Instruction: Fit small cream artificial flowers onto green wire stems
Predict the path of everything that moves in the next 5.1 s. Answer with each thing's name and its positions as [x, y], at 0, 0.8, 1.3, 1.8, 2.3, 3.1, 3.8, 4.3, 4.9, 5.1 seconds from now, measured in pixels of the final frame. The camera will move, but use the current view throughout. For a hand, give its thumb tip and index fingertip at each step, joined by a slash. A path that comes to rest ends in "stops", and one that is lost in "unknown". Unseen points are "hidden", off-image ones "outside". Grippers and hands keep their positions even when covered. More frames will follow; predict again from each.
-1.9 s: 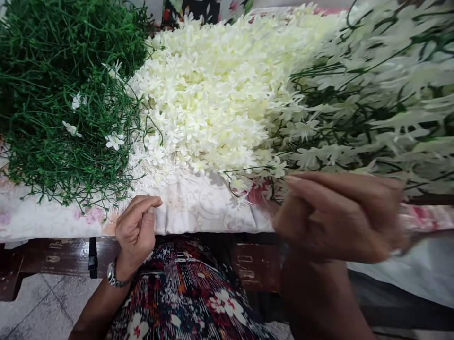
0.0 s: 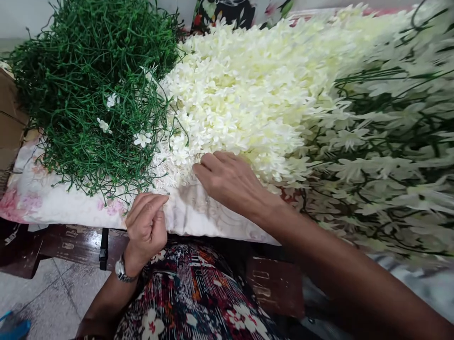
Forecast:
small cream artificial flower: hidden hidden hidden [185, 196] [189, 206] [187, 206] [189, 206] [212, 210] [229, 207] [229, 207]
thin white flower stamen: hidden hidden hidden [213, 205] [197, 206] [191, 206] hidden hidden hidden hidden
left hand: [160, 209]/[172, 200] [176, 183]/[178, 190] [177, 184]/[180, 190] [186, 192]/[187, 193] [191, 204]/[192, 201] [188, 205]/[188, 201] [191, 207]/[194, 205] [179, 208]/[180, 191] [141, 184]/[150, 182] [141, 185]/[151, 181]
right hand: [207, 171]/[204, 177] [240, 194]/[235, 196] [236, 200]/[229, 200] [225, 209]/[221, 208] [206, 212]/[198, 209] [198, 210]/[193, 209] [199, 210]/[195, 212] [215, 210]/[216, 211] [233, 209]/[231, 208] [234, 209]/[232, 208]

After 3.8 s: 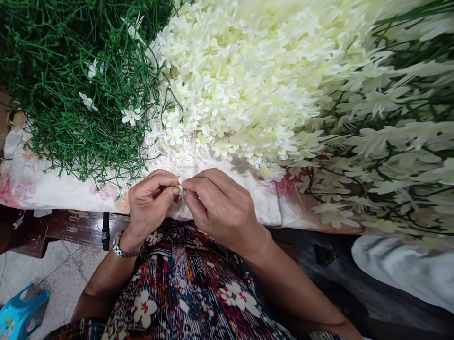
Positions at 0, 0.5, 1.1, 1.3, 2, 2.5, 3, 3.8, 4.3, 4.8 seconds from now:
small cream artificial flower: [179, 188] [203, 192] [223, 189] [223, 188] [222, 192] [225, 193] [215, 207] [205, 215] [209, 213] [210, 214]
green branched wire stem: hidden hidden [146, 160] [144, 167] [133, 179] [160, 190] [177, 184] [186, 195] [193, 203] [198, 211]
left hand: [181, 190]/[184, 186] [167, 190]/[168, 172] [130, 167]/[140, 165] [130, 169]/[140, 164] [123, 171]/[125, 166] [154, 181]/[152, 182] [189, 192]/[190, 183] [186, 186]/[196, 183] [188, 203]/[200, 182] [192, 212]/[206, 203]
right hand: [189, 192]/[185, 195] [207, 192]/[207, 192] [227, 191]/[225, 190] [228, 190]/[226, 189] [226, 191]/[224, 191] [228, 192]/[229, 193] [218, 209]/[216, 209] [207, 216]/[205, 216] [214, 214]/[212, 215] [220, 218]/[214, 217]

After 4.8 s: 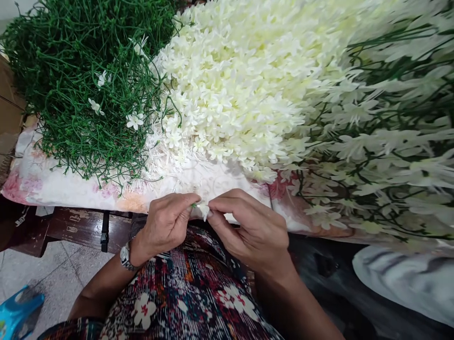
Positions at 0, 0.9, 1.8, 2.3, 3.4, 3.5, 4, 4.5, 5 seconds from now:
small cream artificial flower: [204, 209] [198, 208] [199, 206] [195, 206] [193, 201] [193, 201] [194, 205] [194, 206] [190, 206]
left hand: [188, 208]/[201, 200] [187, 205]/[196, 207] [188, 205]/[196, 207] [183, 204]/[193, 207] [188, 201]/[191, 205] [186, 201]/[192, 205] [183, 205]/[193, 210] stops
right hand: [213, 213]/[207, 211] [205, 209]/[200, 209] [203, 207]/[200, 207] [201, 206]/[198, 208] [204, 208]/[196, 204] [203, 207]/[196, 206] [200, 209]/[195, 210] [199, 209]/[194, 209] [196, 209]/[192, 207]

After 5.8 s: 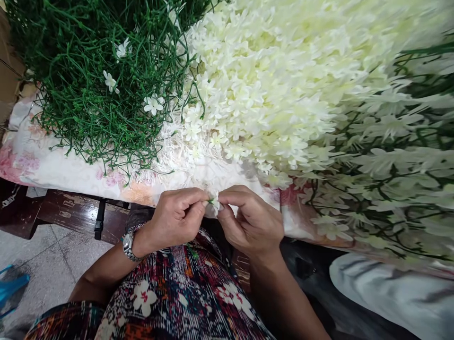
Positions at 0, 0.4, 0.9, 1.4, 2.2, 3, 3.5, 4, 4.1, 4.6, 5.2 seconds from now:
small cream artificial flower: [214, 202] [210, 202] [176, 177] [160, 202] [152, 183] [141, 186] [140, 184] [144, 178] [146, 178] [158, 183] [159, 189]
green branched wire stem: [207, 202] [203, 203] [172, 190] [180, 201] [169, 179] [153, 182] [152, 181] [155, 177] [157, 178] [171, 183] [175, 187]
small cream artificial flower: hidden hidden hidden hidden [244, 148] [175, 178] [175, 179] [178, 179] [181, 180] [191, 185] [196, 190]
thin white flower stamen: hidden hidden hidden hidden hidden hidden hidden [212, 180] [204, 185] [200, 187] [202, 193]
left hand: [203, 203]/[212, 208] [200, 205]/[206, 214] [180, 181]/[185, 191] [191, 204]/[196, 198] [183, 182]/[182, 184] [165, 180]/[163, 184] [165, 178]/[163, 182] [173, 180]/[166, 184] [177, 180]/[170, 185] [189, 187]/[185, 192] [189, 190]/[189, 192]
right hand: [219, 206]/[216, 204] [216, 209]/[210, 206] [205, 227]/[203, 198] [203, 212]/[192, 210] [257, 152]/[252, 151] [208, 175]/[206, 174] [197, 177]/[197, 181] [211, 185]/[210, 179] [207, 190]/[208, 183] [198, 191]/[197, 186] [200, 198]/[199, 195]

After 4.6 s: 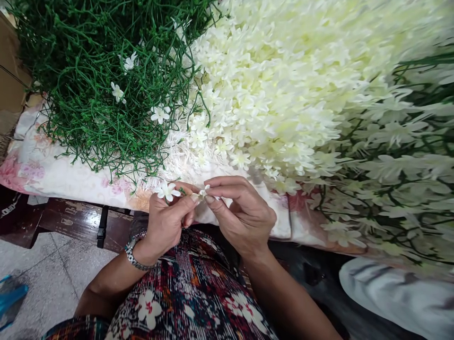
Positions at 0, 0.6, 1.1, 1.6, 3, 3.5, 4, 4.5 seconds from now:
small cream artificial flower: [168, 192] [169, 198] [176, 194] [183, 201] [212, 233] [215, 232] [209, 231] [205, 232]
green branched wire stem: [181, 192] [185, 196] [187, 198] [194, 195] [200, 223] [203, 226] [200, 223] [197, 223]
small cream artificial flower: [201, 194] [206, 199] [206, 204] [209, 203] [214, 211] [212, 211] [212, 210] [217, 211]
thin white flower stamen: [211, 195] [213, 202] [213, 209] hidden hidden hidden hidden hidden
left hand: [200, 195]/[195, 201] [200, 199]/[200, 200] [205, 204]/[200, 205] [196, 200]/[205, 201] [193, 212]/[204, 218] [193, 210]/[198, 220] [201, 211]/[203, 217] [202, 211]/[209, 210]
right hand: [208, 199]/[207, 195] [210, 206]/[210, 203] [207, 211]/[205, 196] [215, 207]/[213, 205] [219, 210]/[218, 212] [218, 210]/[216, 214] [219, 213]/[213, 208] [226, 212]/[223, 211]

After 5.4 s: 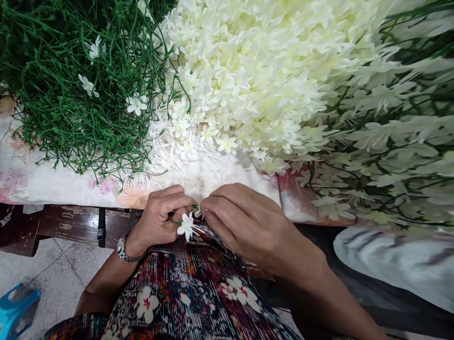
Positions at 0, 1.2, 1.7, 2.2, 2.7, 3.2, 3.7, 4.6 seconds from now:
small cream artificial flower: [187, 226] [189, 223] [192, 221] [175, 203] [171, 199] [176, 196] stops
green branched wire stem: [183, 216] [183, 216] [183, 217] [181, 202] [178, 199] [178, 199] [178, 196] [183, 194]
small cream artificial flower: [198, 211] [195, 210] [195, 208] [191, 201] [188, 198] [188, 195] [186, 190] [194, 190]
left hand: [196, 210]/[197, 215] [191, 210]/[197, 212] [190, 208]/[195, 214] [187, 202]/[189, 210] [185, 199]/[190, 204] [183, 197]/[184, 209] [183, 195]/[179, 209] [188, 194]/[195, 196]
right hand: [211, 213]/[209, 219] [206, 211]/[200, 213] [203, 207]/[202, 214] [198, 202]/[195, 197] [198, 201]/[194, 199] [195, 195]/[193, 197] [193, 193]/[190, 196] [207, 197]/[201, 190]

